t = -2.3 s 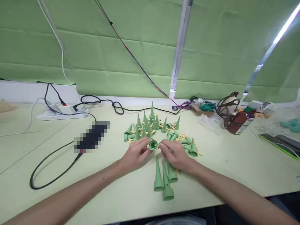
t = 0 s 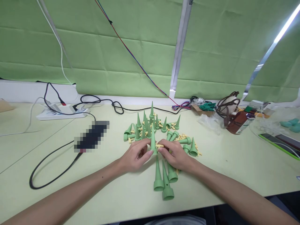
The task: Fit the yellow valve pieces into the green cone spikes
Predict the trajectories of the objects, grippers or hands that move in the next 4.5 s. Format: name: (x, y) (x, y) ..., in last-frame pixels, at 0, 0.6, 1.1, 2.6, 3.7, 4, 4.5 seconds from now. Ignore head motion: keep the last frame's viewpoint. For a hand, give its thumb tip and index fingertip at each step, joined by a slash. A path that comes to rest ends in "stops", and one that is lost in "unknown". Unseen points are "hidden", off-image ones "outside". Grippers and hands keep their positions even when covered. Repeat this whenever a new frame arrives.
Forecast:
left hand: (152, 151)/(153, 150) (154, 152)/(156, 145) (152, 151)/(157, 143) (149, 142)/(146, 152) (156, 154)/(151, 152) (156, 155)/(155, 145) (150, 148)/(157, 143)

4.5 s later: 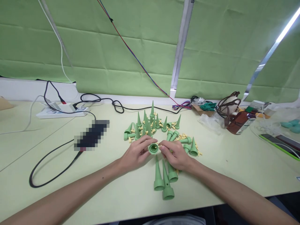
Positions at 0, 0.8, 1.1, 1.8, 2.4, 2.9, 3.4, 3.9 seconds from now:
left hand: (150, 147)/(157, 143) (148, 147)/(151, 147) (151, 146)/(153, 150) (147, 143)/(145, 155) (151, 149)/(155, 149) (154, 153)/(156, 147) (155, 155)/(156, 146) (149, 148)/(160, 146)
right hand: (160, 146)/(164, 156) (159, 145)/(159, 151) (160, 145)/(157, 149) (158, 148)/(157, 153) (159, 147)/(160, 153) (159, 147)/(163, 153) (160, 146)/(167, 154) (160, 144)/(167, 154)

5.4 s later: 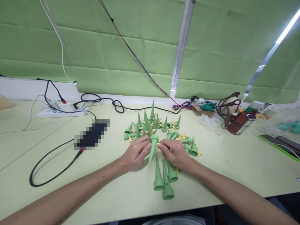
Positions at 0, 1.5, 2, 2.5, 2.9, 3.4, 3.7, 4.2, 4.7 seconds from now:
left hand: (149, 144)/(148, 154) (154, 150)/(151, 152) (154, 151)/(150, 153) (154, 152)/(152, 151) (155, 152)/(153, 150) (155, 152)/(148, 153) stops

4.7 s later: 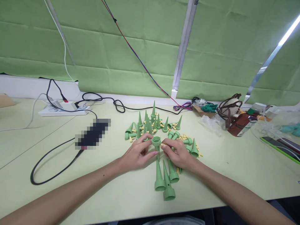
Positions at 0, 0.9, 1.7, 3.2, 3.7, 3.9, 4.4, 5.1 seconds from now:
left hand: (156, 152)/(148, 153) (155, 149)/(162, 143) (151, 146)/(160, 142) (150, 145)/(154, 150) (152, 147)/(155, 148) (152, 148)/(156, 148) (151, 145)/(155, 149) (151, 145)/(153, 152)
right hand: (161, 145)/(168, 153) (163, 144)/(168, 156) (162, 144)/(164, 155) (160, 148)/(158, 152) (160, 147)/(159, 151) (161, 147)/(160, 152) (160, 147)/(162, 154) (160, 147)/(163, 155)

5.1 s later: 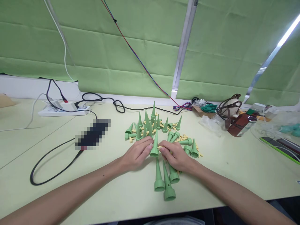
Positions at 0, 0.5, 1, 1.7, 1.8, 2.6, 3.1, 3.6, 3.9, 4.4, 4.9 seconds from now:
left hand: (151, 145)/(153, 152) (151, 148)/(154, 152) (153, 156)/(154, 151) (154, 153)/(155, 152) (153, 153)/(156, 152) (152, 145)/(146, 157) (157, 154)/(150, 156) (156, 154)/(151, 154) (156, 154)/(149, 156) (156, 153)/(147, 156) (155, 153)/(159, 147)

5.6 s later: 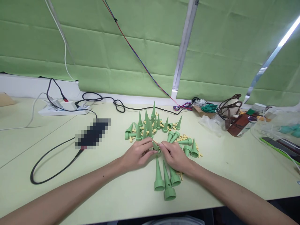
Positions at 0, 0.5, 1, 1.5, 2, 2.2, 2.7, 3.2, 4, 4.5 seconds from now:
small yellow valve piece: (159, 146) (159, 145) (159, 147) (157, 150) (157, 151) (156, 151) (157, 149) (156, 149) (156, 148) (157, 146)
left hand: (155, 150)/(155, 153) (157, 148)/(153, 154) (156, 143)/(152, 152) (158, 145)/(155, 156) (158, 145)/(154, 158) (158, 145)/(154, 158) (156, 142)/(154, 153) (158, 144)/(152, 151) (157, 141)/(153, 150) (157, 140)/(152, 147)
right hand: (159, 145)/(167, 154) (159, 146)/(166, 153) (157, 148)/(166, 155) (153, 153)/(165, 159) (152, 153)/(162, 159) (153, 153)/(161, 159) (151, 150)/(163, 159) (149, 153)/(161, 160) (149, 152)/(161, 159) (153, 149)/(164, 157)

